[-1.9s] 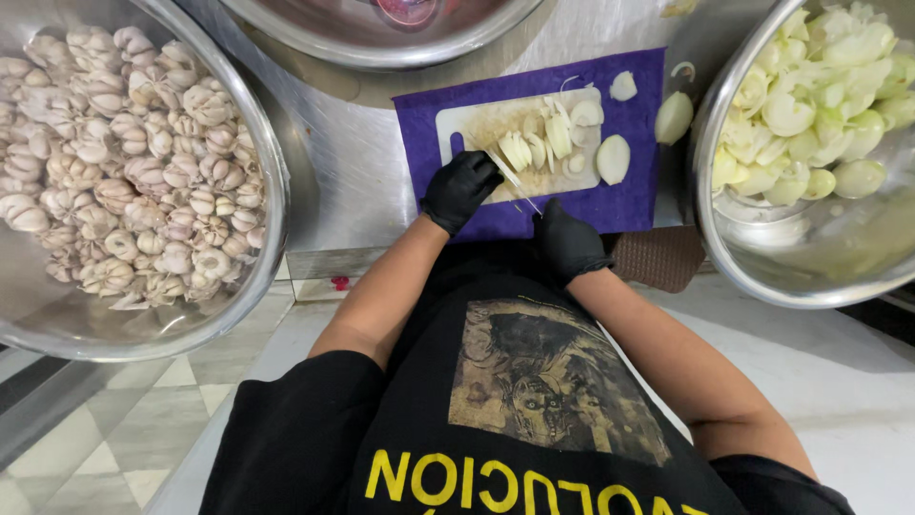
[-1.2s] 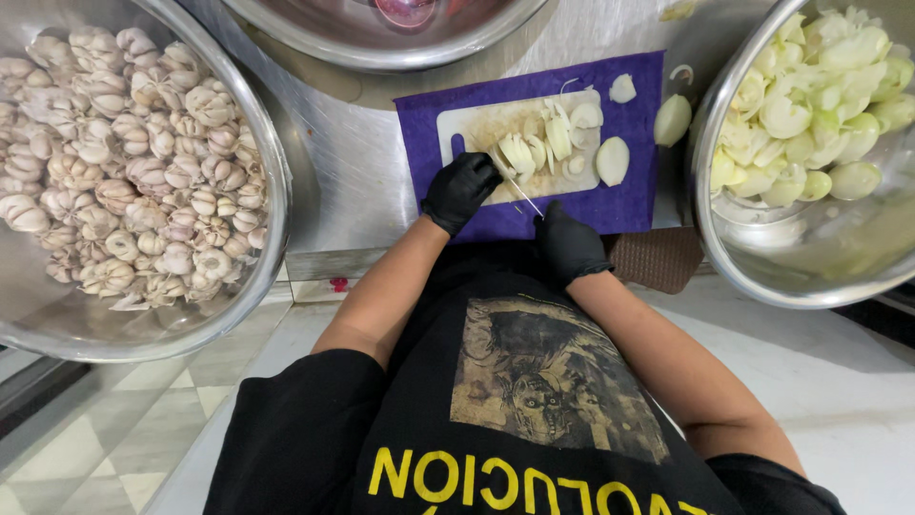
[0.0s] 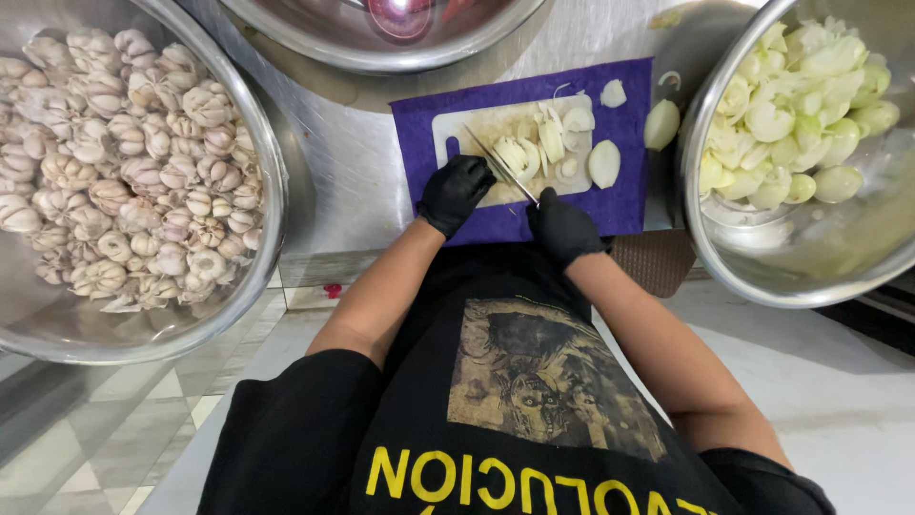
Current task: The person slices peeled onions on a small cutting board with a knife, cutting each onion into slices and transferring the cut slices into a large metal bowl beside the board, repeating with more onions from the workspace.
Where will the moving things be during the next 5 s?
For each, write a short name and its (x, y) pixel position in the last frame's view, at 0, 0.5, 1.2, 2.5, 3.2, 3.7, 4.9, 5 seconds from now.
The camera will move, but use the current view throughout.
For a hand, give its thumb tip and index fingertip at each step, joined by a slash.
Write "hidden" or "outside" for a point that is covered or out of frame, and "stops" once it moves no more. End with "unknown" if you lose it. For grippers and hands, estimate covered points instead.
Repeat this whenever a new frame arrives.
kitchen knife: (506, 170) (499, 187) (526, 203) (599, 94) hidden hidden hidden (606, 39)
small white cutting board: (515, 152) (515, 152) (515, 152) (490, 138) (882, 47) (757, 20) (516, 155) (516, 155)
pile of onion slices: (526, 153) (522, 157) (526, 147) (499, 140) hidden hidden hidden hidden
peeled onion half: (603, 163) (603, 163) (603, 163) (603, 163) (595, 153) (590, 146) (515, 170) (512, 172)
left hand: (491, 181)/(488, 172) (490, 186)/(489, 181) (478, 170)/(470, 160) (399, 112)/(414, 120) (729, 96)/(789, 59) (619, 38)/(630, 22) (484, 180)/(483, 135) (487, 194)/(493, 151)
right hand: (531, 212)/(545, 206) (522, 233)/(535, 223) (551, 243)/(561, 235) (567, 147)/(599, 135) (551, 138)/(585, 110) (545, 151)/(572, 132) (565, 102)/(583, 98) (576, 92)/(604, 76)

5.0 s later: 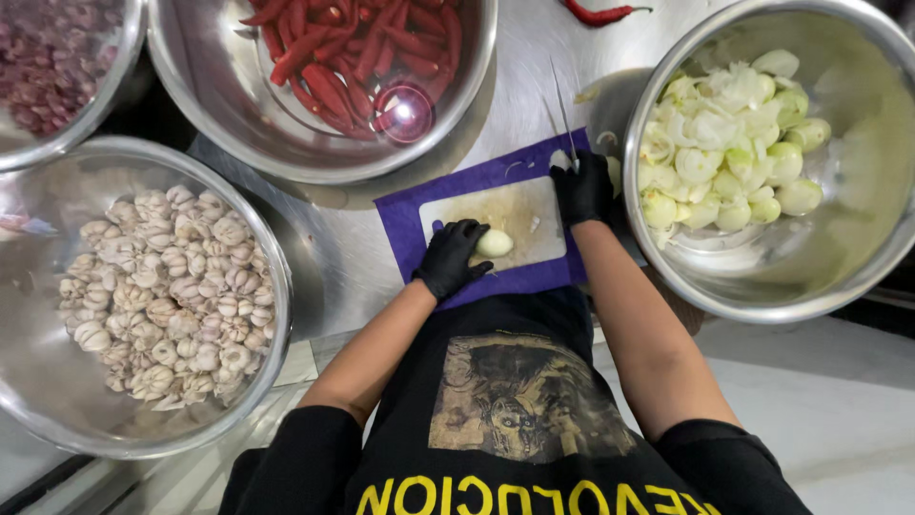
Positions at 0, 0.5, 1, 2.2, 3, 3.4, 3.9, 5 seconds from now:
kitchen knife: (565, 119) (588, 126) hidden (522, 240) (528, 253) (528, 253) (526, 258) (510, 238)
peeled onion half: (493, 243) (498, 234) (511, 229) stops
small onion scrap: (559, 160) (567, 181) (573, 264) hidden hidden hidden hidden hidden
left hand: (488, 263)/(486, 226) (504, 259)/(489, 223) (517, 249)/(518, 228) (510, 242)/(509, 224) (510, 244)/(507, 230) (511, 246)/(508, 231) (510, 249)/(506, 234) (507, 249)/(501, 238)
right hand: (550, 164)/(571, 147) (569, 186)/(582, 185) (571, 283)/(587, 259) (533, 283)/(547, 276) (540, 288)/(551, 280) (538, 288)/(551, 279) (531, 298)/(550, 283) (528, 282)/(539, 274)

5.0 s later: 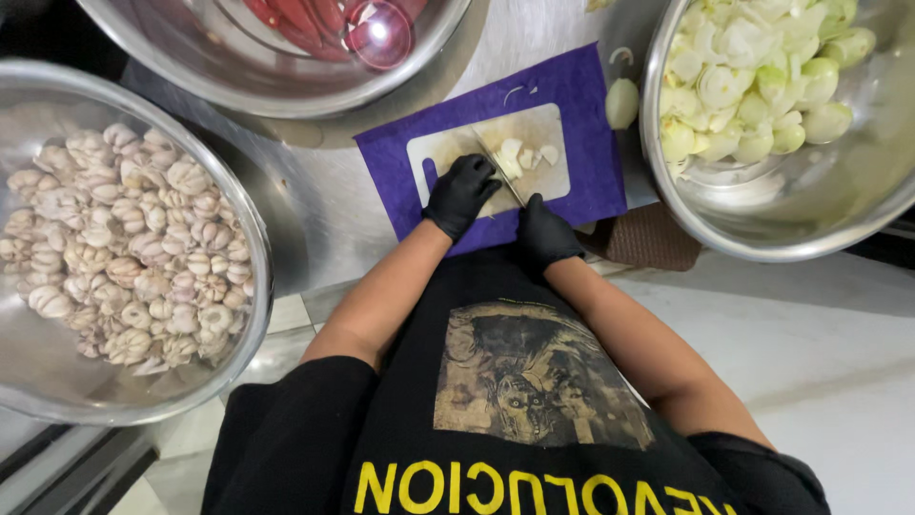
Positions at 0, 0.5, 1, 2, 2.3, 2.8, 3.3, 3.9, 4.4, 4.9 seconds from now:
kitchen knife: (500, 172) (499, 165) (495, 166) (503, 174) (506, 176) (509, 174) (509, 170) (497, 170) (553, 208) (562, 235)
peeled onion half: (502, 160) (508, 153) (513, 154) (509, 155) (502, 164) (500, 164) (502, 162) (505, 153) (538, 156) (537, 152)
peeled onion half: (622, 103) (622, 103) (622, 103) (622, 103) (622, 103) (622, 103) (622, 103) (622, 103) (622, 103) (541, 130)
left hand: (498, 184)/(492, 172) (499, 180)/(493, 167) (488, 179)/(485, 168) (493, 178)/(487, 172) (496, 180)/(490, 172) (497, 183)/(491, 179) (498, 178)/(492, 175) (490, 166)/(483, 163) (499, 161)/(494, 157) (586, 103)/(574, 79)
right hand: (519, 219)/(531, 210) (523, 209)/(531, 199) (516, 203)/(522, 195) (530, 206)/(530, 206) (530, 223)/(542, 213) (529, 220)/(544, 211) (526, 214)/(538, 207) (514, 201)/(522, 196) (574, 249)/(578, 220) (575, 255)/(562, 254)

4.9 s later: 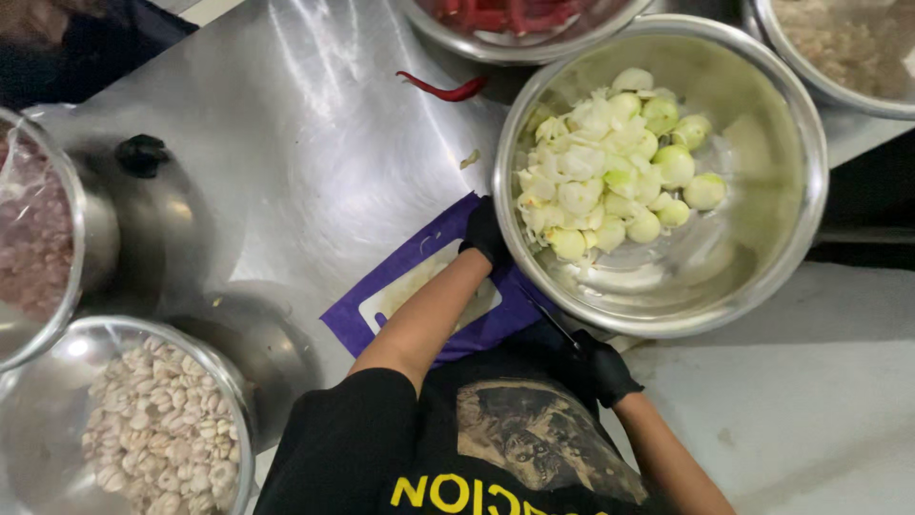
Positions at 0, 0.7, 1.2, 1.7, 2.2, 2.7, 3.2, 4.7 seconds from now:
kitchen knife: (555, 323) (483, 315) (514, 204) (517, 161) (501, 277) (500, 288) (486, 284) (489, 275)
peeled onion half: (473, 252) (400, 301) (421, 303) (424, 284) (449, 295) (469, 284) (463, 289) (469, 285)
left hand: (526, 214)/(512, 198) (433, 303)/(398, 279) (449, 301)/(420, 294) (453, 278)/(420, 268) (479, 303)/(440, 279) (485, 289)/(474, 274) (430, 287)/(414, 278) (477, 303)/(473, 285)
right hand: (571, 340)/(561, 341) (510, 338)/(514, 329) (519, 237)/(521, 221) (524, 168)/(531, 159) (518, 311)/(531, 303) (512, 311)/(524, 309) (503, 321)/(520, 310) (512, 308)/(524, 303)

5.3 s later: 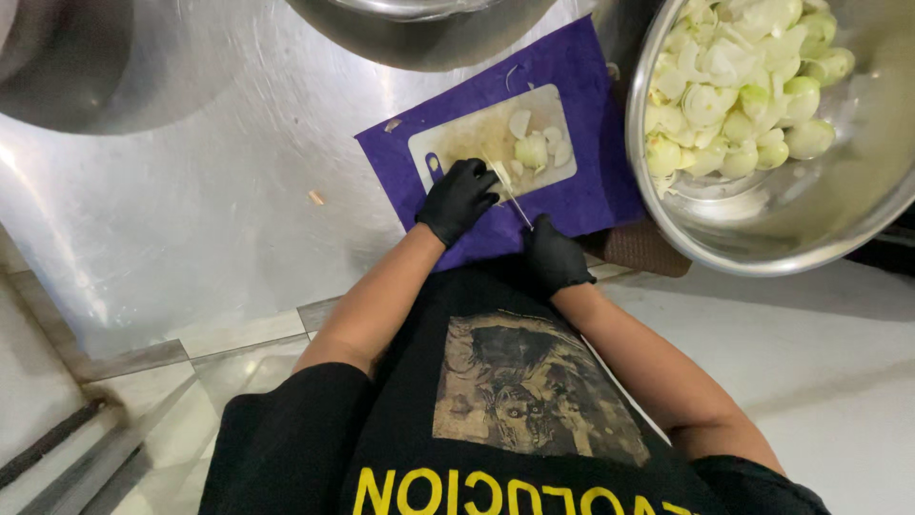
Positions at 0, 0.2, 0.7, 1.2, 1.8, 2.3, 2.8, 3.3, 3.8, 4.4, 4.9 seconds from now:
kitchen knife: (515, 200) (503, 170) (508, 179) (510, 191) (511, 199) (517, 198) (514, 184) (513, 185) (507, 180) (507, 185) (508, 190)
peeled onion half: (493, 177) (493, 180) (492, 181) (493, 182) (502, 179) (510, 179) stops
right hand: (522, 227)/(535, 223) (519, 213)/(532, 211) (523, 217)/(537, 211) (519, 221)/(534, 218) (527, 223)/(537, 217) (521, 227)/(540, 218) (528, 230)/(548, 209) (525, 217)/(541, 212) stops

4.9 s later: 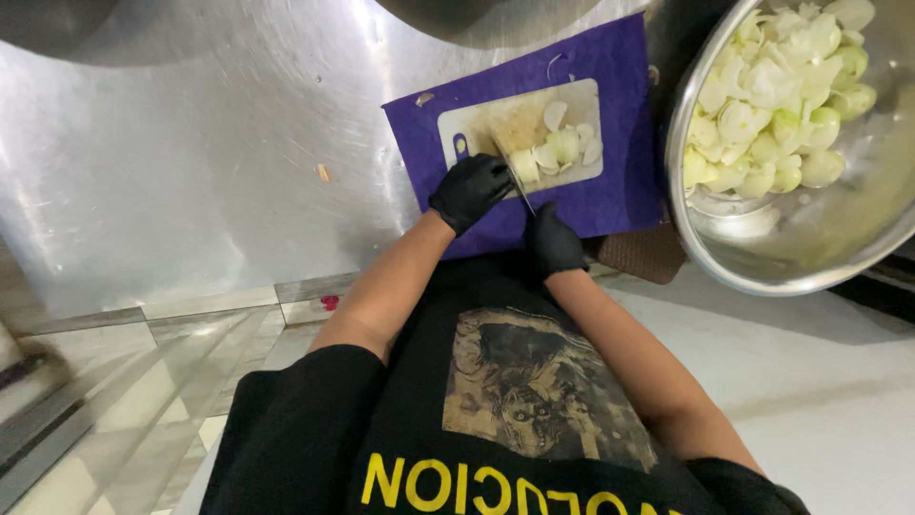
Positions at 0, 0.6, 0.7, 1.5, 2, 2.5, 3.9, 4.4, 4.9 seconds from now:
kitchen knife: (515, 179) (510, 179) (516, 170) (515, 183) (580, 151) (561, 149) (866, 143) outside (565, 127)
small white cutting board: (520, 140) (520, 140) (520, 140) (520, 140) (510, 134) (508, 129) (451, 135) (474, 140) (497, 137)
peeled onion half: (522, 166) (521, 166) (523, 165) (519, 160) (503, 154) (500, 148) hidden hidden hidden
whole peeled onion: hidden hidden hidden hidden (822, 160) (822, 160) (816, 157) (832, 167) (545, 187)
left hand: (510, 190)/(507, 182) (506, 184)/(501, 180) (507, 186)/(499, 181) (502, 174)/(498, 167) (451, 149)/(425, 145) (442, 118)/(449, 107) (390, 140)/(397, 148) (423, 178)/(398, 142) (500, 181)/(485, 154)
right hand: (531, 212)/(543, 208) (526, 213)/(539, 208) (524, 212)/(539, 209) (521, 224)/(538, 218) (567, 196)/(578, 197) (551, 192)/(558, 194) (803, 143)/(822, 148) (817, 151)/(860, 163) (527, 207)/(544, 167)

